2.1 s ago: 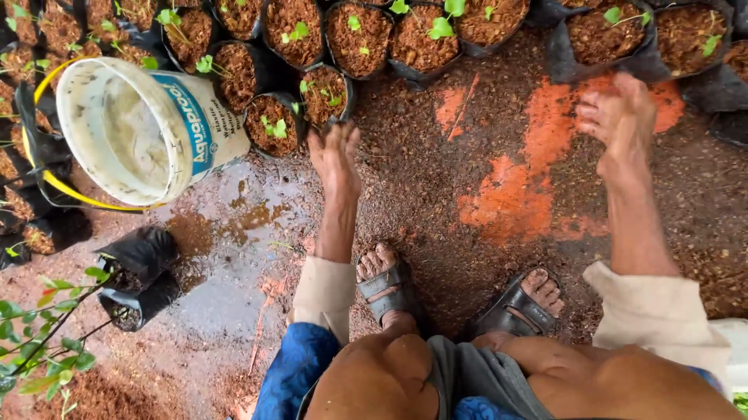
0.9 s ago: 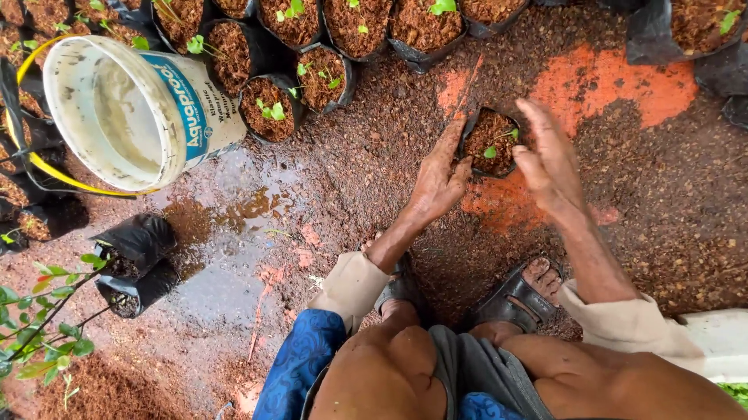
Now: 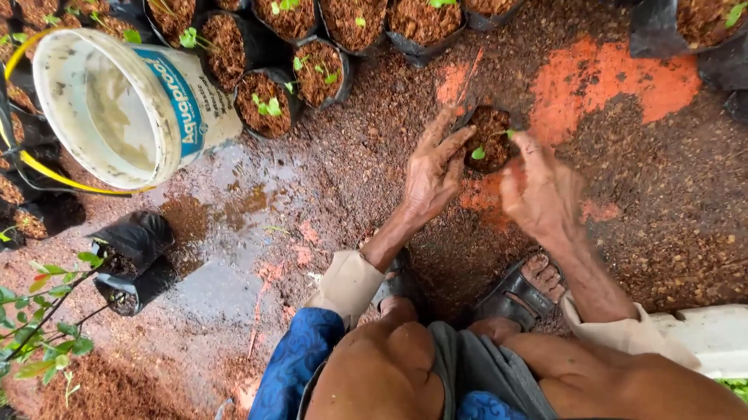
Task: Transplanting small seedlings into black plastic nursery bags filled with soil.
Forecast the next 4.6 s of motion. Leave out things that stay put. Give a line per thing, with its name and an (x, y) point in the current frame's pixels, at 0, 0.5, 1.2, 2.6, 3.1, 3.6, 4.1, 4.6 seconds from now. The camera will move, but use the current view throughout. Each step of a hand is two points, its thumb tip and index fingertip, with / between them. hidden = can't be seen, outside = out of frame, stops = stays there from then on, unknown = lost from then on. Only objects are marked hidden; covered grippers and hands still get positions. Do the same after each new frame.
black nursery bag with seedling: (487, 138) (493, 136) (482, 137) (289, 145) (273, 149) stops
black nursery bag with seedling: (491, 7) (491, 7) (491, 7) (491, 7) (491, 7) (522, 2) (478, 152) (476, 154)
left hand: (449, 156)/(471, 128) (457, 156)/(472, 131) (452, 163)/(467, 138) (290, 161)/(267, 154) (343, 184)/(342, 166) (382, 192)/(387, 169) (456, 168)/(447, 127) (443, 163)/(447, 112)
right hand: (515, 173)/(512, 136) (540, 174)/(525, 169) (526, 191)/(500, 156) (511, 167)/(505, 150) (532, 38)/(539, 4) (552, 29)/(571, 6) (513, 149)/(510, 109) (537, 159)/(527, 124)

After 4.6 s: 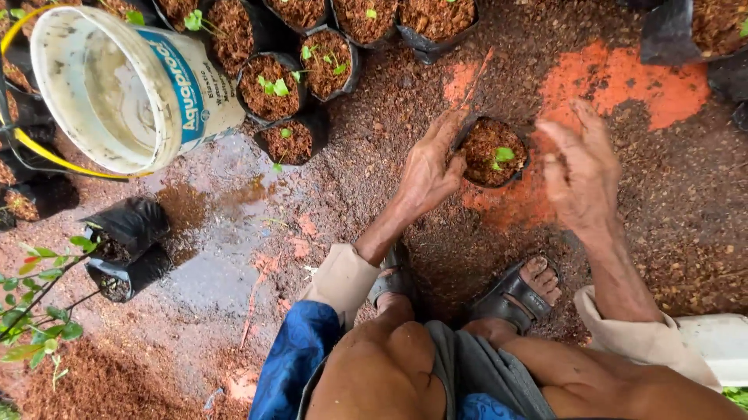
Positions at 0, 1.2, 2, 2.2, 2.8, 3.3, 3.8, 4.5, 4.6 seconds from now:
black nursery bag with seedling: (491, 152) (481, 152) (329, 122) stops
black nursery bag with seedling: (705, 26) (705, 26) (705, 26) (705, 26) (555, 120) (497, 154) (447, 129) (368, 66) (371, 69)
left hand: (455, 161)/(460, 109) (447, 170)/(455, 131) (356, 156)/(344, 150) (403, 171)/(400, 146) (449, 179)/(454, 141) (470, 175)/(473, 126) (422, 153)/(422, 122) (372, 97)/(375, 96) (377, 101)/(378, 96)
right hand: (550, 158)/(541, 123) (550, 169)/(542, 139) (663, 123)/(665, 99) (691, 69)/(686, 56) (562, 157)/(577, 120) (512, 168)/(514, 123) (557, 154)/(549, 130) (577, 170)/(578, 140) (646, 154)/(653, 122)

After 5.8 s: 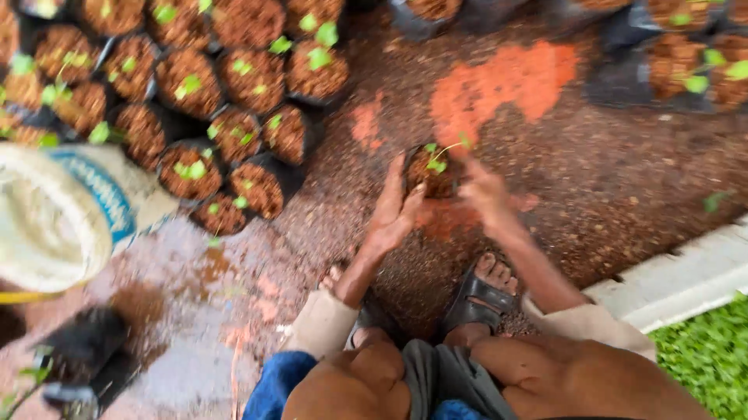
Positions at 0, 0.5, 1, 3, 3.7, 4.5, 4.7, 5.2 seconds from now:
black nursery bag with seedling: (432, 171) (419, 174) (415, 169) (308, 180) stops
black nursery bag with seedling: (672, 68) hidden hidden (490, 133) (420, 161) (353, 142) (326, 131) (324, 129)
left hand: (422, 192)/(400, 156) (394, 191)/(409, 148) (398, 179)/(397, 146) (413, 208)/(411, 171) (401, 178)/(396, 147) (356, 163)/(339, 154) (369, 173)/(354, 154) (449, 166)/(458, 137)
right hand: (457, 195)/(464, 169) (453, 155)/(445, 127) (445, 163)/(436, 134) (514, 145)/(503, 135) (479, 149)/(463, 121) (383, 155)/(381, 124) (355, 135)/(352, 107) (512, 96)/(498, 77)

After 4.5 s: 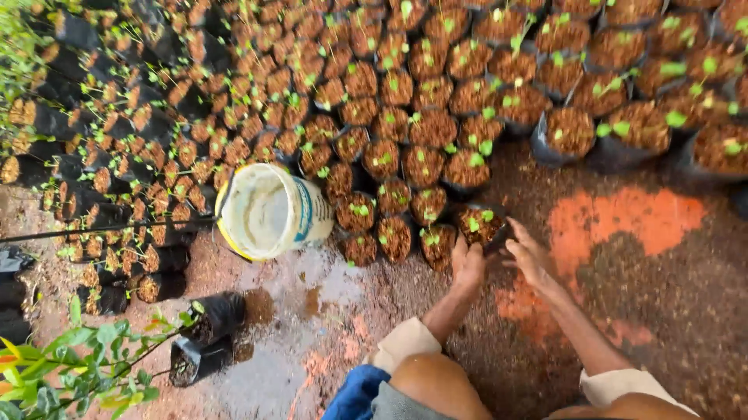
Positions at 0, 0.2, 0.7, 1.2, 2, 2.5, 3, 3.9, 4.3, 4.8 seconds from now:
black nursery bag with seedling: (480, 226) (464, 211) stops
black nursery bag with seedling: hidden hidden hidden hidden outside outside (647, 254) (600, 245) (499, 164) (523, 151)
left hand: (476, 244)/(462, 236) (490, 251)/(478, 235) (567, 260)/(580, 242) (643, 265)/(676, 253) (679, 248)/(725, 245) (616, 268)/(641, 264) (623, 251)/(619, 226) (576, 233)/(588, 223) (486, 154)/(489, 152) (515, 112)/(516, 101)
right hand: (506, 241)/(508, 220) (486, 220)/(487, 203) (637, 220)/(626, 204) (713, 225)/(685, 193) outside outside unknown

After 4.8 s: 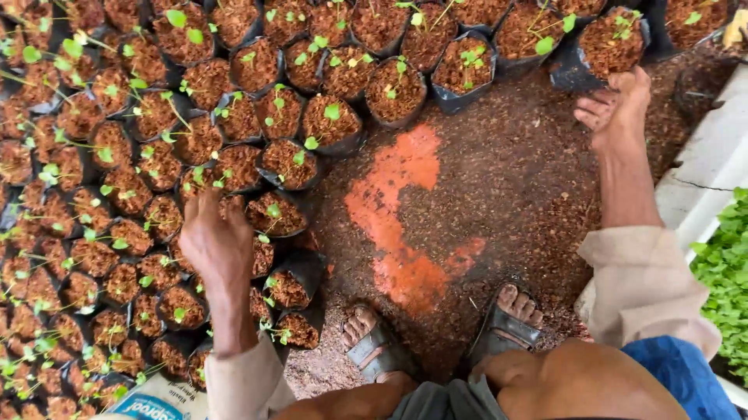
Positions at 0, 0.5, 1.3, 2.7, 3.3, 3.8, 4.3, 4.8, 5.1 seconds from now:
black nursery bag with seedling: (608, 47) (578, 88) (429, 212) (314, 243) stops
black nursery bag with seedling: (395, 91) (395, 91) (395, 91) (395, 91) (395, 91) (416, 95) (416, 121) (424, 135) (398, 170)
left hand: (231, 200)/(221, 192) (363, 238)/(371, 227) (421, 229)/(404, 195) (310, 185)/(316, 167) (389, 176)/(383, 144) (402, 134)/(392, 111) (397, 141)/(388, 113) (402, 155)/(397, 125) (382, 196)/(371, 172)
right hand: (636, 73)/(612, 82) (609, 102)/(613, 101) (449, 206)/(446, 172) (523, 155)/(509, 131) (477, 151)/(451, 129) (472, 128)/(457, 120) (468, 153)/(473, 123) (465, 147)/(457, 117) (423, 166)/(413, 140)

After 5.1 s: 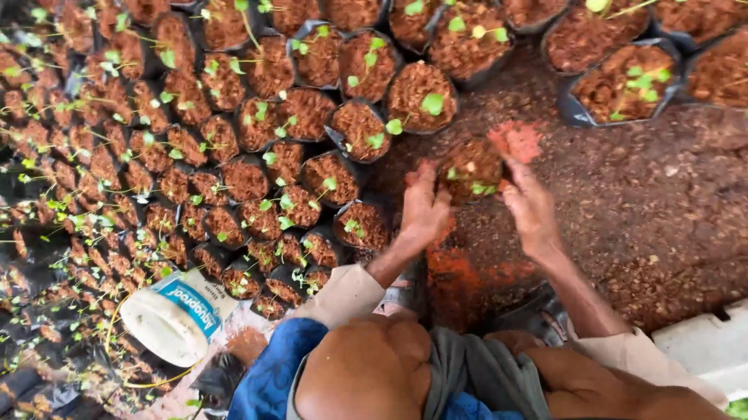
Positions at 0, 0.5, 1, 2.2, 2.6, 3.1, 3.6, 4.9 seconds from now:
black nursery bag with seedling: (473, 169) (396, 174) (396, 174) (396, 174) (396, 174) (396, 174) (396, 174) hidden
black nursery bag with seedling: (421, 97) (421, 97) (435, 96) (541, 154) (486, 120) (418, 103) (493, 168) (421, 111)
left hand: (443, 185)/(441, 152) (353, 195)/(351, 163) (414, 206)/(423, 184) (521, 181)/(522, 113) (470, 144)/(458, 91) (392, 118)/(390, 65) (467, 184)/(480, 140) (407, 141)/(408, 85)
right hand: (505, 184)/(506, 145) (452, 138)/(456, 113) (478, 112)/(469, 101) (585, 180)/(596, 147) (508, 143)/(500, 97) (454, 122)/(466, 85) (536, 177)/(518, 159) (469, 139)/(467, 97)

